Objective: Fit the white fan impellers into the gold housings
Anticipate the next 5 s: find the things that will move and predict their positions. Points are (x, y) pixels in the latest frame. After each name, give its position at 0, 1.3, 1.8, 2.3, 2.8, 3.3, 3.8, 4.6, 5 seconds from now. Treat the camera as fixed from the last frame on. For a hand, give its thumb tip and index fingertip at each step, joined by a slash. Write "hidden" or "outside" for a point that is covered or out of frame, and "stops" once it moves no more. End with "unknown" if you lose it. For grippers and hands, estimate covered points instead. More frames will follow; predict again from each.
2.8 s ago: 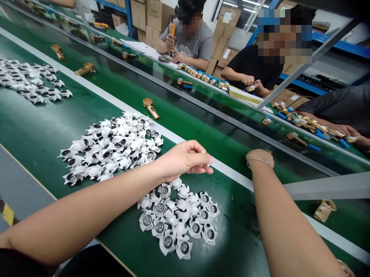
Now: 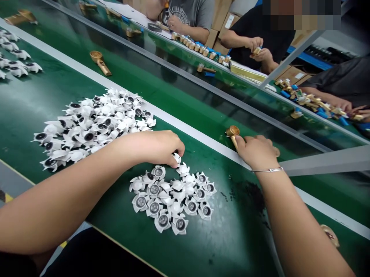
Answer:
gold fan housing: (276, 152) (276, 152) (276, 152) (276, 152) (221, 125) (217, 133) (210, 137) (232, 130) (230, 137)
white fan impeller: (177, 159) (218, 131) (222, 135) (216, 134) (199, 120) (195, 113) (193, 123) hidden hidden
left hand: (177, 164)/(180, 159) (229, 137)/(218, 123) (229, 156)/(226, 127) (226, 150)/(219, 127) (203, 130)/(198, 112) (201, 129)/(194, 109) (200, 138)/(197, 117) (187, 167)/(203, 158) (183, 165)/(191, 161)

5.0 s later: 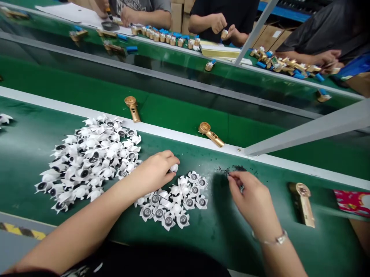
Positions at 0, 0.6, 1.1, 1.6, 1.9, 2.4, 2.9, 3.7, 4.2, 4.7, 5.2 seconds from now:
white fan impeller: (174, 167) (185, 165) (188, 169) (188, 167) (189, 169) (191, 180) (188, 172) (175, 186) outside hidden hidden
white fan impeller: hidden hidden hidden hidden hidden hidden hidden hidden hidden (154, 184) (168, 169)
left hand: (174, 172)/(181, 165) (190, 178)/(187, 162) (193, 181)/(190, 163) (193, 178)/(190, 163) (194, 182)/(192, 165) (194, 197)/(194, 173) (193, 186)/(191, 166) (180, 210)/(176, 180) outside (141, 189)/(155, 190) (168, 178)/(171, 171)
right hand: (228, 176)/(228, 173) (224, 186)/(224, 191) (232, 183)/(230, 181) (223, 189)/(219, 188) (222, 185)/(221, 190) (201, 180)/(198, 184) (198, 192)/(191, 181) unknown

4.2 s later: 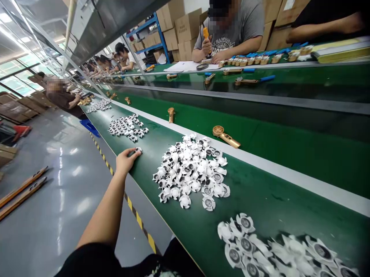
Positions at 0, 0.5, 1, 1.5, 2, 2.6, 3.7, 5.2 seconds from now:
white fan impeller: hidden (249, 220) (264, 208) (271, 212) (272, 212) (293, 209) (333, 225) (333, 225)
left hand: (136, 147)/(133, 146) (236, 219)/(253, 230) (268, 222)/(271, 214) (264, 215)/(273, 204) (262, 212)/(268, 202) (289, 216)/(294, 202) outside/(349, 256) (316, 242)/(318, 238)

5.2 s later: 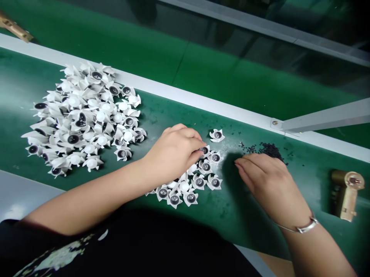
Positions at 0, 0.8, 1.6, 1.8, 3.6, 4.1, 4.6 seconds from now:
white fan impeller: (217, 135) (217, 135) (217, 135) (217, 135) outside hidden hidden
white fan impeller: (204, 151) (203, 151) (206, 149) (207, 141) hidden hidden hidden
left hand: (203, 152)/(207, 148) (200, 150)/(202, 152) (203, 149)/(205, 147) (209, 148)/(210, 134) outside outside (144, 160)/(165, 151)
right hand: (239, 167)/(235, 164) (209, 150)/(207, 152) (224, 162)/(225, 159) (226, 153)/(229, 154) unknown

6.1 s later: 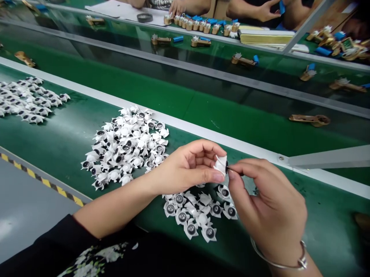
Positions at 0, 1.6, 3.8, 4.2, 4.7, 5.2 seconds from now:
gold fan housing: (310, 120) (240, 109) (219, 102) stops
white fan impeller: (221, 165) (205, 143) hidden hidden hidden hidden
white fan impeller: hidden hidden (198, 173) (202, 170) (214, 167) (225, 178)
left hand: (225, 180)/(227, 158) (215, 151)/(205, 138) (208, 189)/(205, 169) (203, 176)/(203, 167) (221, 180)/(215, 169) (230, 199)/(228, 172)
right hand: (233, 173)/(230, 173) (236, 111)/(235, 116) unknown

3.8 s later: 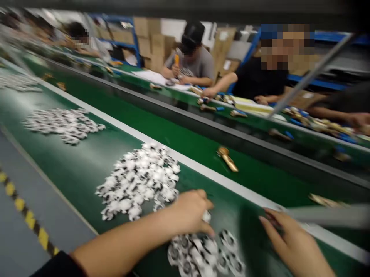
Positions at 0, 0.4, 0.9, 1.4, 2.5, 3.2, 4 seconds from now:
gold fan housing: (327, 202) (327, 202) (327, 202) (327, 202) (257, 169) (226, 188) (226, 195)
white fan impeller: (206, 217) (210, 214) (224, 213) (236, 224) (219, 190) (211, 179) (209, 183)
left hand: (217, 238)/(213, 214) (212, 221)/(211, 211) (231, 228)/(225, 214) (243, 248)/(238, 219) (227, 198)/(222, 187) (220, 188)/(213, 174) (219, 186)/(216, 186)

